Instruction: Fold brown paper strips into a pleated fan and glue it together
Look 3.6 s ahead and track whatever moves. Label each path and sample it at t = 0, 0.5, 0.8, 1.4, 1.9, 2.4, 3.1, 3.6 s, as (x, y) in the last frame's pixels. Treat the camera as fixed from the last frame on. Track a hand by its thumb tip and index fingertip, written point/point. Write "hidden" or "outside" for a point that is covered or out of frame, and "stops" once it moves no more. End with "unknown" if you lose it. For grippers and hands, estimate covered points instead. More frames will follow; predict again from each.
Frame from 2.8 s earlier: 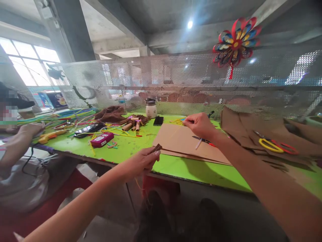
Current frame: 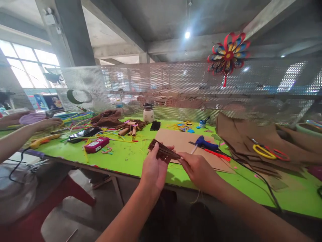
pleated brown paper fan with string: (166, 151) (168, 154) (167, 154) (167, 161) (162, 159) (161, 157) (161, 166) (158, 163)
left hand: (159, 145)/(162, 145) (161, 149)/(163, 147) (161, 149)/(165, 148) (161, 156)/(164, 149) (160, 163)/(159, 162) (157, 162)/(156, 161) (157, 174)/(161, 154) (132, 173)/(132, 133)
right hand: (179, 161)/(174, 158) (178, 163)/(177, 158) (179, 162)/(178, 163) (176, 166)/(178, 170) (166, 163)/(169, 166) (167, 167)/(165, 163) (170, 168)/(164, 164) (177, 169)/(171, 165)

